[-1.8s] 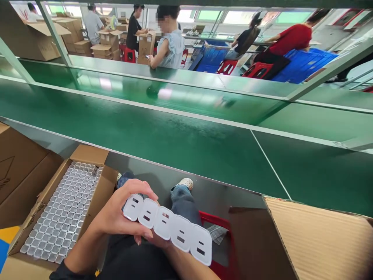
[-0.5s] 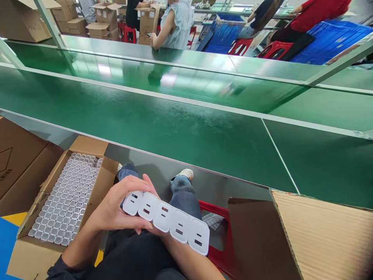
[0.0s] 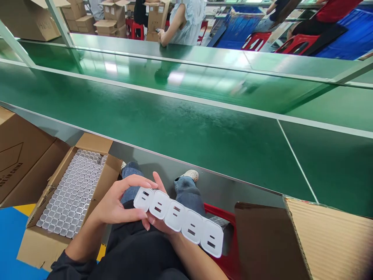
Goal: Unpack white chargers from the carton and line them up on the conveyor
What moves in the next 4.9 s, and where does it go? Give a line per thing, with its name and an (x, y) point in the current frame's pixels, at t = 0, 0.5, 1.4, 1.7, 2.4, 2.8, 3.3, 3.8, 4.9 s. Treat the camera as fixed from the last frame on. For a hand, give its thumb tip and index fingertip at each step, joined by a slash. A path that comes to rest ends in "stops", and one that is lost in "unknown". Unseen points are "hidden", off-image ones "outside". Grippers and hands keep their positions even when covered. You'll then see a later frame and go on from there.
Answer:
row of five white chargers: (176, 216) (177, 213) (178, 194) (177, 189) (188, 187) (191, 193) (190, 197) (192, 211) (192, 211)
left hand: (198, 215)/(202, 186) (190, 203)/(199, 183) (190, 186)/(202, 182) (192, 184)/(204, 178) (198, 187)/(206, 177) (201, 202)/(204, 184) (203, 210)/(206, 188) (208, 231)/(214, 204) (206, 208)/(215, 193)
right hand: (215, 201)/(202, 169) (227, 199)/(206, 169) unknown

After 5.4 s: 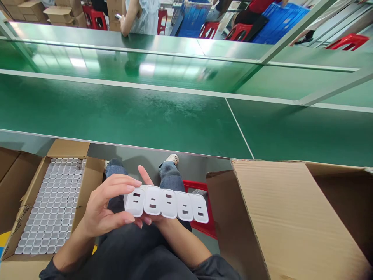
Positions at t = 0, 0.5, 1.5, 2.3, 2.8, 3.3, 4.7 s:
row of five white chargers: (167, 204) (162, 199) (148, 198) (147, 199) (168, 210) (136, 220) (98, 239)
left hand: (185, 219)/(188, 188) (203, 211)/(199, 184) (182, 191)/(193, 180) (183, 192)/(192, 183) (187, 206)/(187, 177) (159, 191)/(158, 175) (140, 189)/(139, 190)
right hand: (201, 172)/(179, 166) (199, 174)/(179, 167) (209, 186)/(193, 164) (214, 187)/(189, 166) (222, 186)/(197, 164) (174, 184)/(180, 163) (135, 179)/(129, 175)

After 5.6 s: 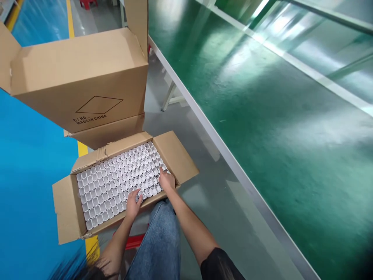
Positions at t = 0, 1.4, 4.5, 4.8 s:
right hand: (215, 175)/(213, 167) (222, 177)/(219, 169) unknown

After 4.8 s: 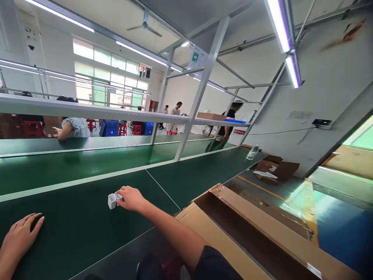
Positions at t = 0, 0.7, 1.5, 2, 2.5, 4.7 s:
pair of white chargers: (115, 201) (99, 212) (8, 202) hidden hidden hidden
large brown cardboard carton: (251, 237) (251, 237) (251, 237) (251, 237) (251, 237) (299, 266)
right hand: (169, 200)/(169, 195) (165, 197)/(167, 195) (79, 197)/(84, 195) unknown

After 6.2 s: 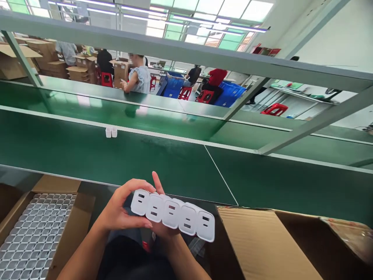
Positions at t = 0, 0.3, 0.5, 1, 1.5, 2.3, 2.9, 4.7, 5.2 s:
row of five white chargers: (171, 213) (176, 214) (179, 216) (188, 220) (185, 219) (190, 210) (184, 208) (180, 195) (180, 196)
left hand: (203, 228)/(201, 184) (206, 233)/(205, 191) (207, 231)/(207, 190) (200, 217)/(210, 192) (212, 208)/(219, 201) (221, 224)/(227, 222) (236, 238)/(241, 210) (228, 219)/(238, 217) (221, 217)/(228, 219)
right hand: (224, 194)/(207, 172) (230, 199)/(208, 175) (231, 199)/(209, 177) (240, 202)/(214, 177) (234, 205)/(211, 178) (250, 203)/(218, 179) (225, 198)/(210, 180) unknown

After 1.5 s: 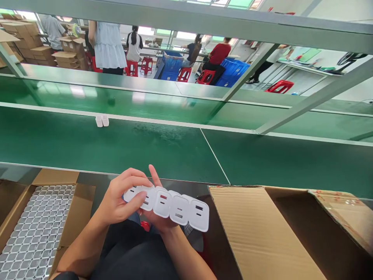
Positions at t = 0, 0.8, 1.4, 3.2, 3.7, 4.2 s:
row of five white chargers: (164, 204) (170, 195) (164, 193) (163, 182) (163, 182) (158, 171)
left hand: (197, 192)/(204, 185) (206, 206)/(211, 204) (221, 217)/(226, 191) (213, 201)/(223, 198) (207, 200)/(212, 201) (176, 160)/(181, 159)
right hand: (219, 188)/(200, 164) (235, 184)/(207, 164) (212, 181)/(199, 166) unknown

